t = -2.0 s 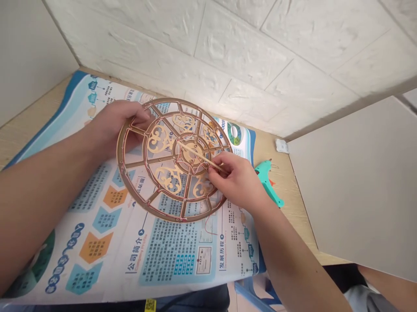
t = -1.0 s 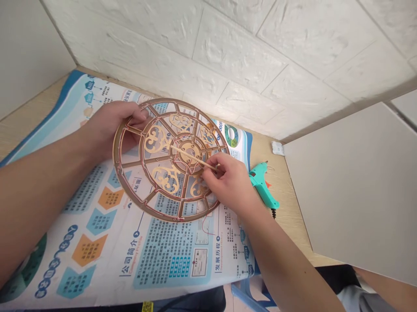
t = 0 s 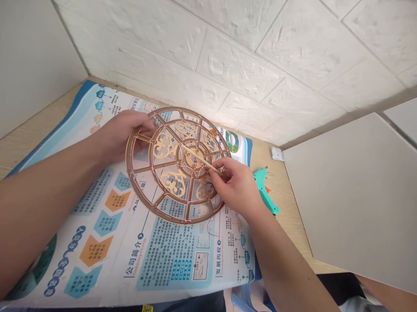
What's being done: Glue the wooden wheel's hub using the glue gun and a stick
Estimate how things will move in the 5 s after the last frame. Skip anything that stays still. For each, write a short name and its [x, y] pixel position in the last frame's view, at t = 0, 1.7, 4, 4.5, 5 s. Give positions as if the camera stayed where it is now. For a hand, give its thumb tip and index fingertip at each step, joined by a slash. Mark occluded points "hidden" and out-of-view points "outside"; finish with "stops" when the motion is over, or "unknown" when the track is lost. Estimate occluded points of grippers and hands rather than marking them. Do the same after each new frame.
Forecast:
thin wooden stick: [210, 166] [212, 167] [240, 147] stops
teal hot glue gun: [263, 188] [263, 188] [263, 188] [263, 188] [274, 195]

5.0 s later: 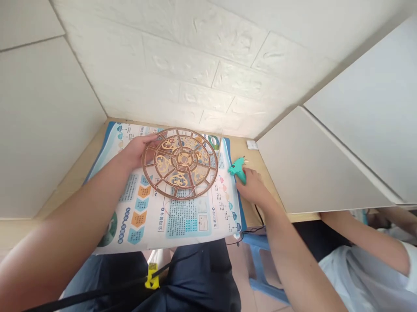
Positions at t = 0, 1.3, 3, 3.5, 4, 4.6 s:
teal hot glue gun: [238, 169] [219, 168] [218, 167] [218, 168] [237, 147] hidden
right hand: [236, 175]/[240, 167] [212, 173]/[208, 177] [211, 175]/[209, 180] [211, 177]/[211, 180] [234, 155]/[235, 157] unknown

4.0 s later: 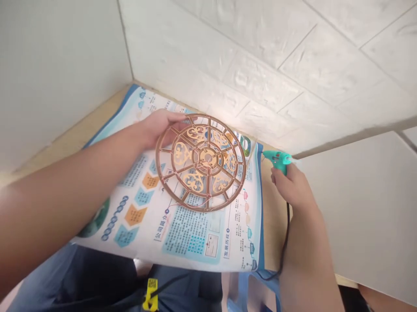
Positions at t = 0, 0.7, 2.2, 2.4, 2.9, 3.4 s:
ornate wooden wheel: [201, 162] [199, 161] [195, 162] [194, 161] [193, 162] hidden
thin wooden stick: [251, 153] hidden [256, 183] [257, 183] [257, 181] [260, 184]
teal hot glue gun: [278, 159] hidden [266, 175] stops

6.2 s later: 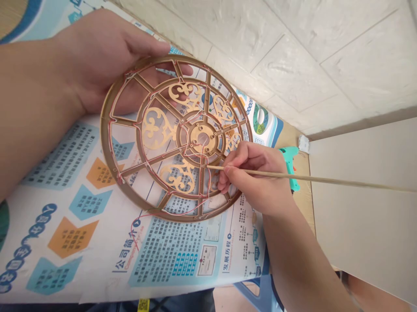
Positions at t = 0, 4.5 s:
thin wooden stick: [308, 178] [306, 166]
right hand: [221, 173]/[237, 174] [223, 166]/[240, 159]

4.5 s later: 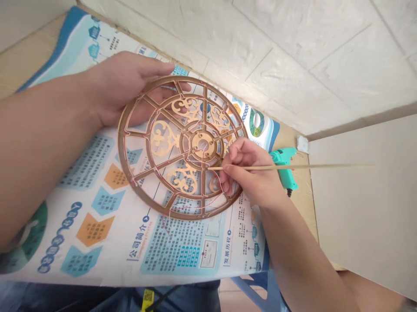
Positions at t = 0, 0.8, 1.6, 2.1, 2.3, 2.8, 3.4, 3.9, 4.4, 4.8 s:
ornate wooden wheel: [186, 147] [188, 146] [189, 147] [188, 147] [189, 146] [193, 146] [196, 151] stops
thin wooden stick: [290, 166] [288, 173] [285, 171] [286, 164] [285, 163] [287, 178] [322, 187] [313, 207] [278, 219] [290, 214]
left hand: [175, 69]/[191, 89] [175, 69]/[193, 89] [175, 67]/[191, 88] [178, 69]/[191, 86] [178, 71]/[189, 88] [173, 73]/[188, 92] [184, 79]/[196, 88] [184, 78]/[196, 87] [187, 77]/[197, 86] [187, 75]/[198, 86]
right hand: [220, 168]/[234, 161] [216, 175]/[233, 173] [218, 173]/[234, 172] [217, 173]/[228, 169] [217, 172]/[229, 169] [244, 134]/[256, 141] [303, 125]/[278, 133] [251, 161]/[260, 175] [227, 198]/[247, 199] [243, 184]/[252, 185]

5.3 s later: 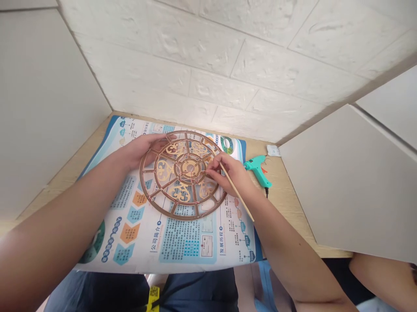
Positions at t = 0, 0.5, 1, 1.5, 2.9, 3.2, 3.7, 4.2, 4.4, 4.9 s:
thin wooden stick: [235, 187] [231, 188] [225, 183] [229, 183] [222, 189] [220, 190] [222, 188] [224, 192] [225, 188] [227, 188]
right hand: [207, 171]/[216, 169] [206, 174]/[213, 173] [204, 174]/[211, 174] [208, 175]/[211, 173] [208, 180]/[209, 174] [206, 178]/[208, 174] [207, 179]/[210, 173] [210, 178]/[211, 174] [209, 177]/[210, 173] [216, 178]/[213, 174]

